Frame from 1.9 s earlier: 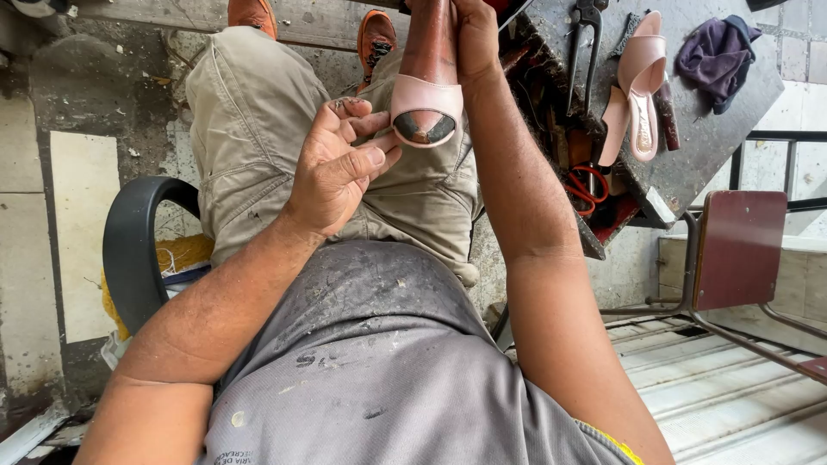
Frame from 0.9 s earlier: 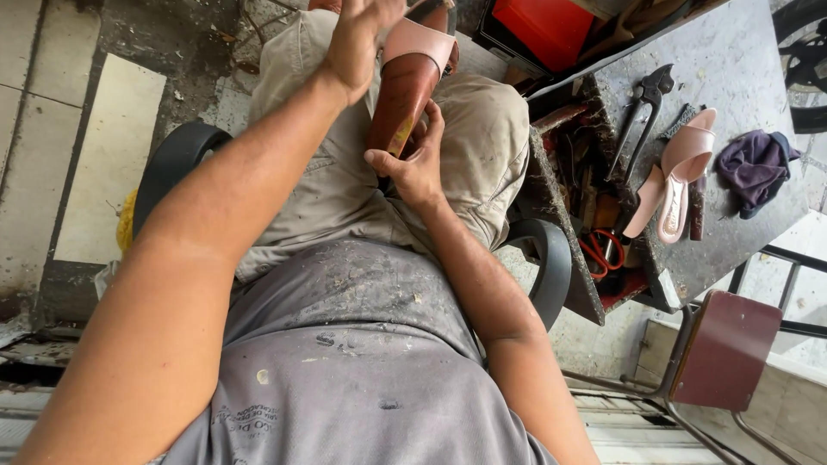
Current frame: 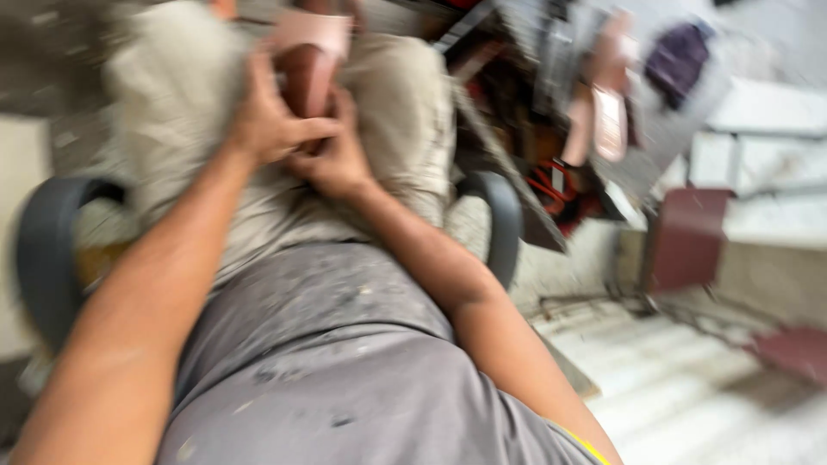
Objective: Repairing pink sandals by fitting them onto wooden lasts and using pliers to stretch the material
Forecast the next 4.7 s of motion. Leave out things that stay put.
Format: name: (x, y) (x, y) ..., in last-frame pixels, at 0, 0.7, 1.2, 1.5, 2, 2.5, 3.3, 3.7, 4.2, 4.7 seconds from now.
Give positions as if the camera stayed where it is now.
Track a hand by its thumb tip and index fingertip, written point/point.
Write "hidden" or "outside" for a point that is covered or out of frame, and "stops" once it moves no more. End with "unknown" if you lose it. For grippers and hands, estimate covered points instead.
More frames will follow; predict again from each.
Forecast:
wooden last fitted with a pink sandal: (308, 71) (314, 73) (316, 74) (306, 81) (284, 88) (283, 94) (285, 93) (287, 101) (304, 105) (336, 108)
pink sandal with gold insole label: (610, 85) (620, 82) (592, 66) (397, 71) (349, 84) (346, 88) (349, 89) (584, 81) (624, 86) (620, 97)
left hand: (330, 124)/(271, 44) (316, 123)/(284, 55) (324, 124)/(277, 48) (329, 138)/(266, 60) (319, 140)/(238, 70) (318, 146)/(236, 75) (314, 147)/(239, 74) (306, 156)/(253, 83) (312, 161)/(270, 85) (329, 169)/(300, 73)
right hand: (277, 157)/(320, 86) (603, 127)/(635, 110) (538, 104)/(550, 87) (383, 120)/(388, 102) (339, 139)/(343, 120) (337, 142)/(344, 121) (336, 146)/(343, 124) (557, 118)/(586, 104) (607, 124)/(635, 114) (466, 142)/(500, 101)

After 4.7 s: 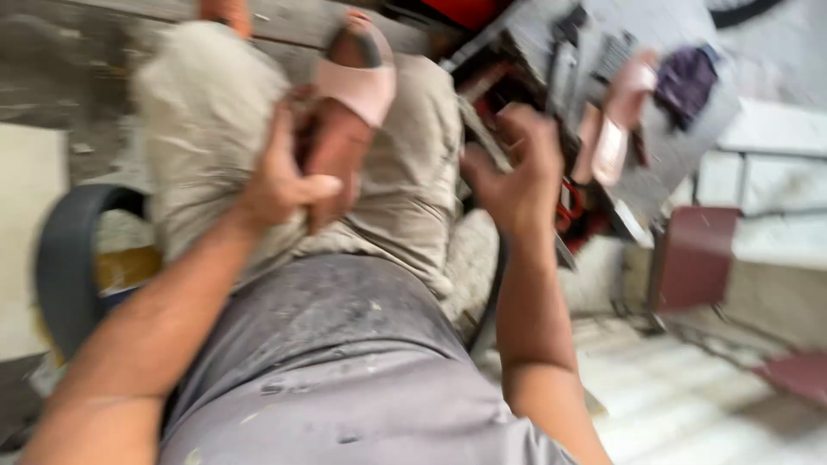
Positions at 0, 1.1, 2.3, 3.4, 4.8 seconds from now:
wooden last fitted with a pink sandal: (342, 123) (301, 201) (294, 201) (299, 210) (330, 198)
pink sandal with gold insole label: (623, 116) (380, 183) (373, 185) (397, 227) (392, 195)
left hand: (334, 182)/(308, 88) (320, 249)/(324, 165) (317, 244)/(324, 157) (323, 205)/(346, 166) (323, 243)/(342, 161)
right hand: (470, 158)/(504, 119) (421, 223)/(397, 206) (429, 227)/(406, 213) (427, 223)/(436, 188) (435, 224)/(426, 211)

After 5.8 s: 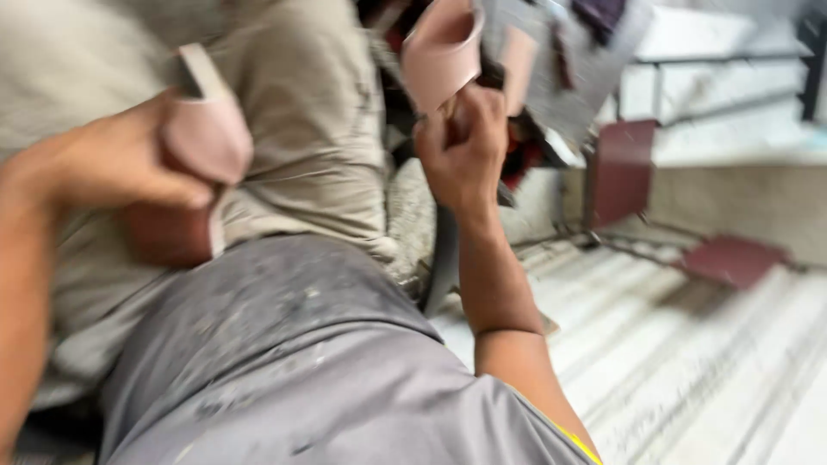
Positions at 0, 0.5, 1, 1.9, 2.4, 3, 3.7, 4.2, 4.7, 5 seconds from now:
wooden last fitted with a pink sandal: (196, 161) (170, 147) (175, 105) (196, 125) (243, 136) (246, 122) (249, 119) (252, 123) (255, 126) (257, 130)
pink sandal with gold insole label: (443, 62) (597, 65) (576, 78) stops
black metal lasting pliers: outside outside outside outside outside outside (377, 80) (358, 69) (323, 83) (355, 71)
left hand: (201, 200)/(216, 144) (174, 179)/(181, 105) (185, 144)/(188, 46) (88, 41)/(200, 47) (177, 41)/(277, 66) (166, 29)/(247, 32) (173, 32)/(264, 45) (178, 29)/(262, 48) (185, 35)/(264, 55) (188, 34)/(263, 50)
right hand: (438, 116)/(456, 103) (565, 97)/(595, 85) (247, 227)/(255, 120) (343, 235)/(359, 209) (401, 58)/(425, 24) (472, 51)/outside (354, 160)/(371, 106) (360, 147)/(375, 92) (354, 148)/(337, 83) (364, 139)/(366, 69)

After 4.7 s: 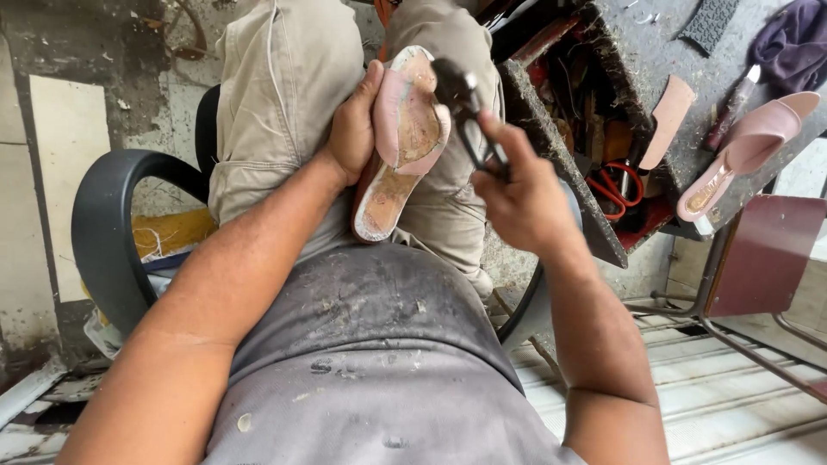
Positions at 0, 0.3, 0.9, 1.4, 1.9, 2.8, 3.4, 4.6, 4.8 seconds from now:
black metal lasting pliers: (473, 119) (509, 114) (504, 158) (508, 132) (446, 185) (575, 120) (480, 115) (467, 148) (444, 157)
left hand: (374, 61)/(428, 85) (376, 61)/(427, 80) (374, 61)/(418, 69) (372, 61)/(419, 74) (375, 61)/(421, 82) (400, 76)/(421, 136) (403, 79)/(418, 133) (399, 79)/(405, 137) (401, 72)/(396, 131)
right hand: (481, 180)/(483, 119) (494, 175)/(517, 113) (474, 214)/(504, 175) (474, 198)/(503, 151) (455, 228)/(453, 208) (562, 186)/(617, 119) (489, 170)/(497, 111) (462, 201)/(470, 168) (468, 200)/(446, 184)

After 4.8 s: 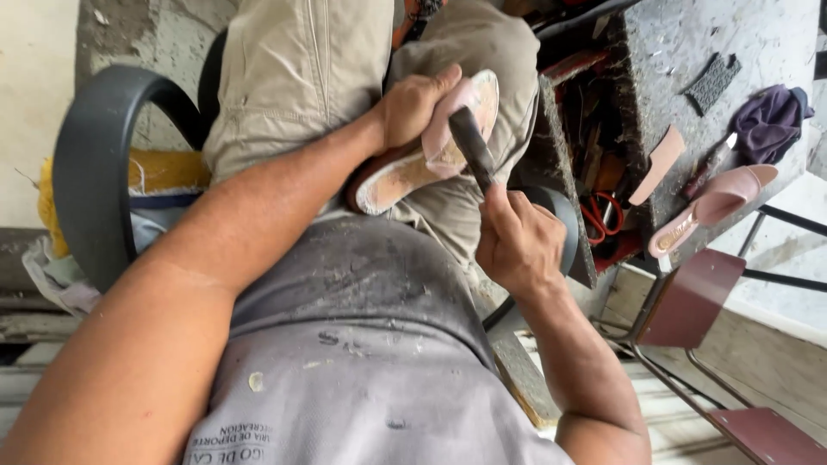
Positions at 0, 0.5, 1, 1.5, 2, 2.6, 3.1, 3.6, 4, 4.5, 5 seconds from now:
wooden last fitted with a pink sandal: (429, 146) (438, 111) (436, 203) (440, 210) (437, 214) (437, 164) (475, 89) (476, 115) (479, 111) (487, 108) (486, 109)
black metal lasting pliers: (476, 155) (437, 224) (444, 232) (451, 239) stops
short knife with dark red handle: (711, 164) (711, 164) (711, 164) (711, 164) (711, 164) (711, 164) (717, 164) (722, 163) (741, 138) (536, 137) (536, 135)
left hand: (460, 62)/(438, 119) (451, 11)/(478, 60) (444, 81)/(487, 78) (441, 185)/(500, 114) (441, 199)/(487, 112) (402, 158)/(457, 50) (441, 143)/(488, 40) (445, 167)/(487, 65) (444, 151)/(486, 64) (450, 147)/(498, 64) (456, 148)/(499, 65)
right hand: (496, 202)/(484, 182) (453, 254)/(472, 174) (439, 316)/(377, 212) (500, 176)/(496, 102) (502, 171)/(483, 134) (433, 263)/(436, 194) (670, 203)/(681, 201) (695, 192)/(716, 171) (726, 177)/(741, 157) (537, 175)/(541, 140) (546, 170)/(538, 139)

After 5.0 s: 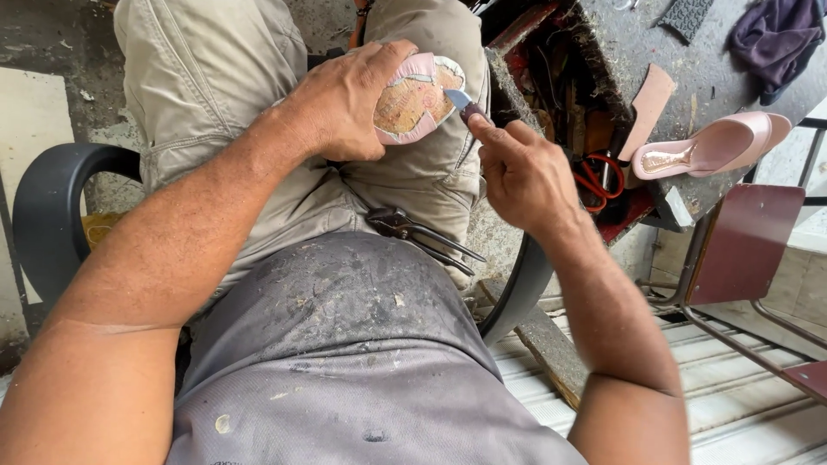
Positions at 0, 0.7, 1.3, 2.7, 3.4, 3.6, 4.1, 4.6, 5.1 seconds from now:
wooden last fitted with a pink sandal: (411, 99) (414, 101) (406, 100) (334, 84) (321, 85) (325, 90) (334, 89) (333, 91) (333, 81)
short knife with dark red handle: (470, 112) (468, 123) (468, 65) (401, 101) (277, 123) (280, 127) (289, 146) (289, 150) (221, 74)
left hand: (392, 147)/(411, 50) (386, 148)/(413, 56) (371, 153)/(408, 50) (287, 120)/(274, 29) (301, 129)/(272, 54) (303, 130)/(273, 58) (306, 120)/(279, 51) (304, 120)/(278, 51) (285, 113)/(264, 81)
right hand: (490, 147)/(473, 116) (476, 148)/(468, 125) (460, 102)/(478, 77) (452, 136)/(438, 97) (373, 150)/(342, 119) (378, 151)/(339, 114) (349, 156)/(338, 126) (349, 158)/(340, 129) (288, 98)/(278, 61)

